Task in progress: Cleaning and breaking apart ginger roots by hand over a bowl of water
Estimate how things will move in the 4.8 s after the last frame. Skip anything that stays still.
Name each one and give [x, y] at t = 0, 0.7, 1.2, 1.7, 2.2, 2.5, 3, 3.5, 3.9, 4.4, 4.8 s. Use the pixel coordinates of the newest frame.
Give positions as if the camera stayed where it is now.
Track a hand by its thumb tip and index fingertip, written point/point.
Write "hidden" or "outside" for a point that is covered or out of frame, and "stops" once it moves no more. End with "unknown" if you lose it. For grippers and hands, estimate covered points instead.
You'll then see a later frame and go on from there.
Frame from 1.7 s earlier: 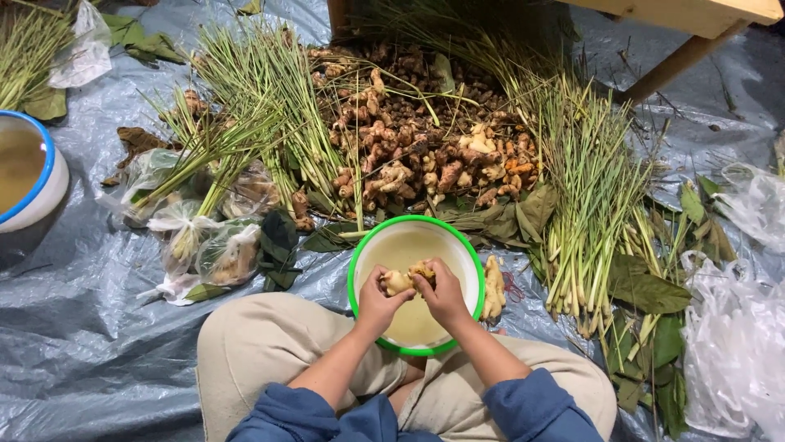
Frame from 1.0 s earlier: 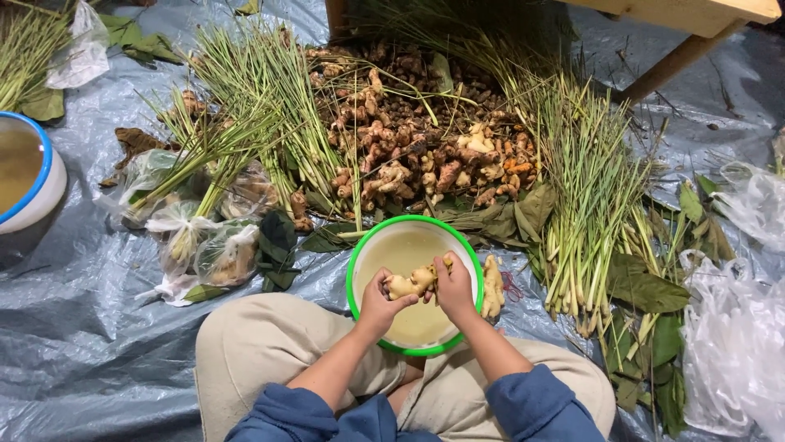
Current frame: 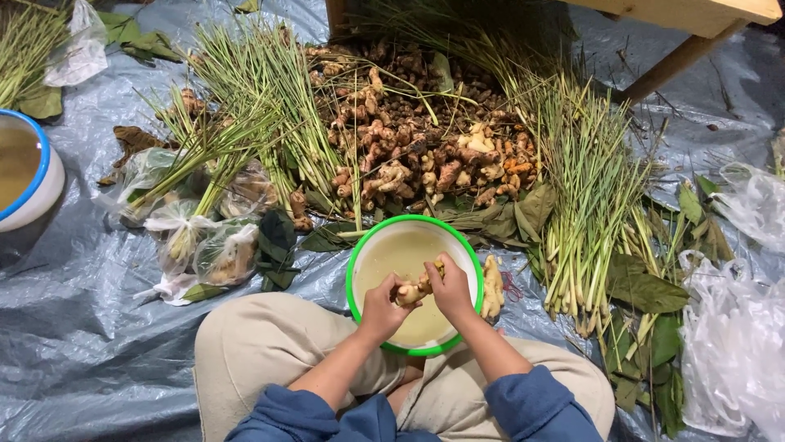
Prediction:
pale knobby ginger root: [413, 290] [415, 284] [412, 294] [424, 304] [406, 277] [406, 278] [412, 289] [427, 294] [417, 284] [406, 272] [401, 276]
left hand: [425, 303]/[408, 289] [419, 297]/[404, 285] [419, 304]/[411, 291] [420, 305]/[417, 312] [410, 290]/[403, 265] [410, 290]/[404, 260] [416, 300]/[418, 275] [419, 304]/[426, 285] [414, 297]/[411, 269] [405, 285]/[393, 259] [405, 286]/[393, 262]
right hand: [423, 263]/[432, 275] [439, 256]/[439, 266] [423, 268]/[432, 277] [422, 280]/[432, 289] [429, 263]/[431, 272] [418, 275]/[426, 273] [423, 266]/[422, 284] [430, 268]/[431, 284] [433, 262]/[428, 274] [428, 266]/[420, 259] [416, 275]/[412, 255]

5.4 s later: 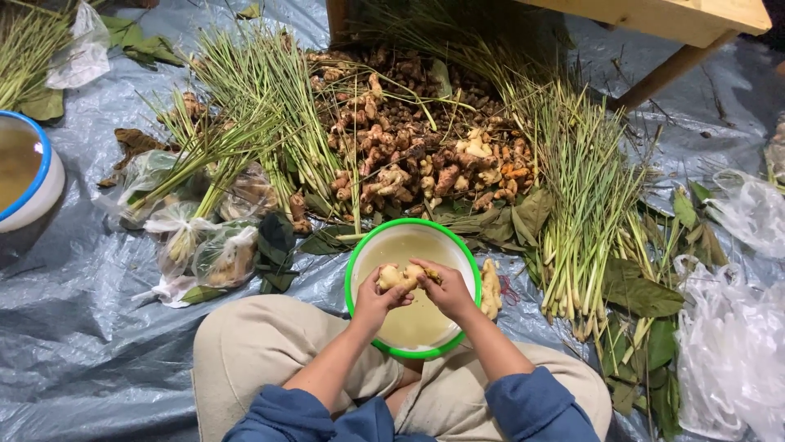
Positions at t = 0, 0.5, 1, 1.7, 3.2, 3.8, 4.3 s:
crumpled yellow-green leaf scrap: [432, 276] [436, 273] [423, 278] [427, 280] [425, 280] [437, 271] [445, 265]
left hand: [402, 288]/[393, 266] [398, 283]/[389, 271] [413, 297]/[394, 279] [414, 300]/[395, 280] [414, 297]/[396, 278] [418, 301]/[397, 282] [418, 301]/[408, 280]
right hand: [418, 274]/[411, 259] [424, 274]/[417, 251] [408, 284]/[399, 266] [415, 271]/[406, 264] [414, 275]/[407, 263] [426, 265]/[414, 269] [439, 262]/[423, 268]

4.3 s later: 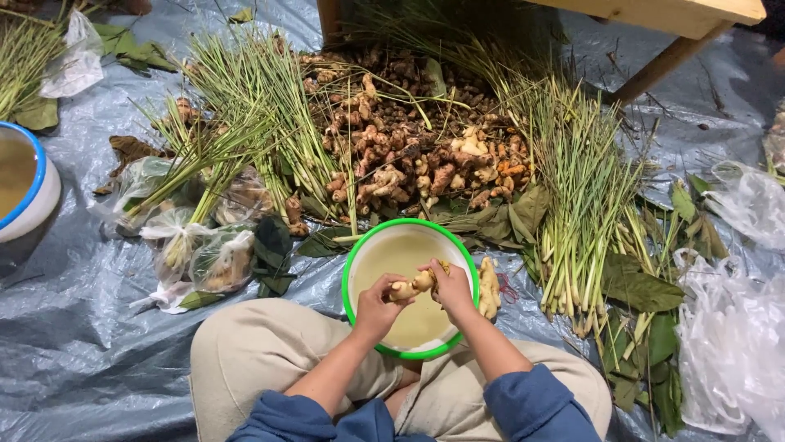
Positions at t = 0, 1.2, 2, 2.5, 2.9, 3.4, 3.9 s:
crumpled yellow-green leaf scrap: [443, 265] hidden [436, 271] [442, 266] [426, 277] [433, 273] [440, 269]
right hand: [437, 262]/[421, 268] [406, 280]/[400, 259] [423, 263]/[421, 281] [437, 261]/[422, 257] [414, 270]/[407, 256] [422, 266]/[423, 281] [426, 263]/[421, 280]

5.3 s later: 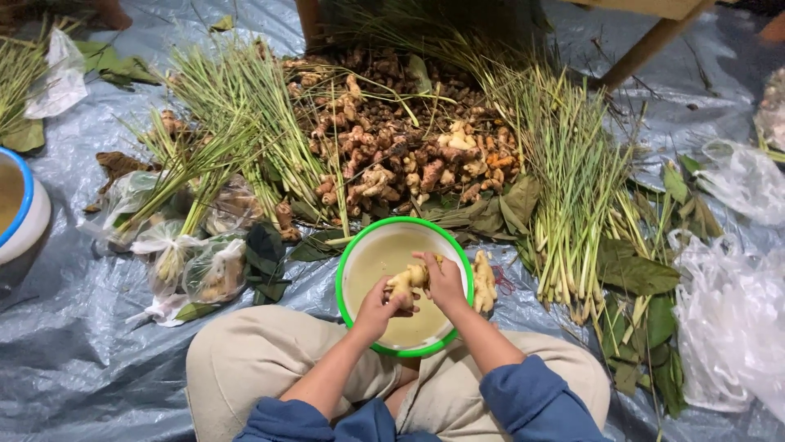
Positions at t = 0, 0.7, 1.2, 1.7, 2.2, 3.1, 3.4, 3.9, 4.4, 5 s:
pale knobby ginger root: [407, 282] [381, 271] [381, 282] [380, 283] [373, 282] [394, 289] [400, 289] [416, 296] stops
crumpled yellow-green leaf scrap: [438, 260] [397, 285] [387, 309] [386, 308] [381, 306] [404, 312] [411, 312] [423, 320] stops
thin plant stalk: hidden hidden hidden [638, 355] [622, 342] [649, 267] [503, 279] [494, 363] [488, 372] [469, 308]
left hand: [402, 293]/[401, 278] [371, 279]/[382, 271] [369, 286]/[379, 285] [370, 285]/[380, 286] [364, 285]/[375, 282] [393, 299]/[392, 283] [406, 305]/[396, 287] [421, 316]/[409, 294] [421, 315]/[410, 293] [414, 310]/[412, 290]
right hand: [431, 254]/[415, 255] [401, 298]/[404, 291] [604, 278]/[606, 260] [624, 369]/[624, 373] [623, 358]/[624, 359] [631, 268]/[623, 265] [494, 273]/[491, 271] [458, 331]/[454, 321] [444, 326]/[441, 313] [458, 309]/[468, 278]

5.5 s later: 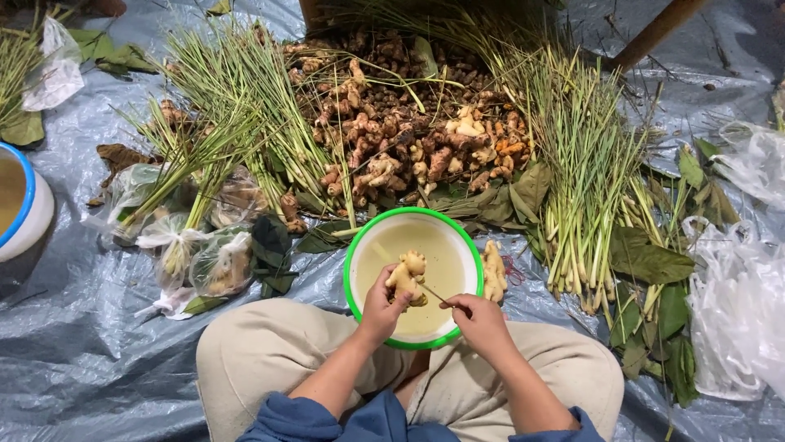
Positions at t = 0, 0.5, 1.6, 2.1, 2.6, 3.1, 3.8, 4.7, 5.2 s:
pale knobby ginger root: [407, 277] [416, 282] [422, 287] [424, 290] stops
crumpled yellow-green leaf scrap: [424, 308] [421, 315] [424, 324] [426, 327] stops
left hand: [412, 288]/[408, 266] [412, 293]/[416, 272] [419, 301]/[419, 277] [432, 309]/[422, 285] [420, 302]/[420, 288] [422, 306]/[421, 290] [423, 304]/[423, 286] [429, 311]/[428, 280] [423, 305]/[424, 280]
right hand: [456, 313]/[442, 308] [450, 302]/[446, 296] [445, 297]/[443, 296] [437, 298]/[434, 300] [439, 297]/[437, 299] [435, 301]/[435, 297] [439, 298]/[440, 295] stops

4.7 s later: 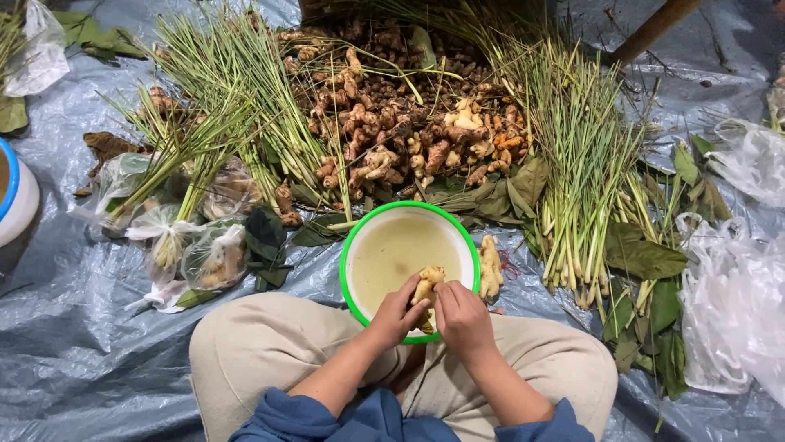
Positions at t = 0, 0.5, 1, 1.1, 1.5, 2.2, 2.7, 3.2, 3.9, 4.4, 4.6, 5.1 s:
thin plant stalk: hidden hidden [446, 299] [445, 297] [446, 303] [447, 308] hidden hidden [448, 324] stops
right hand: [436, 290]/[435, 285] [437, 288]/[436, 284] [436, 293]/[432, 290] [435, 293]/[430, 293] [440, 302]/[435, 297] [437, 306]/[439, 307] [435, 306]/[437, 308] [434, 301]/[436, 303] [443, 287]/[440, 291] [439, 285]/[440, 284] [435, 288]/[433, 286] [443, 288]/[435, 290]

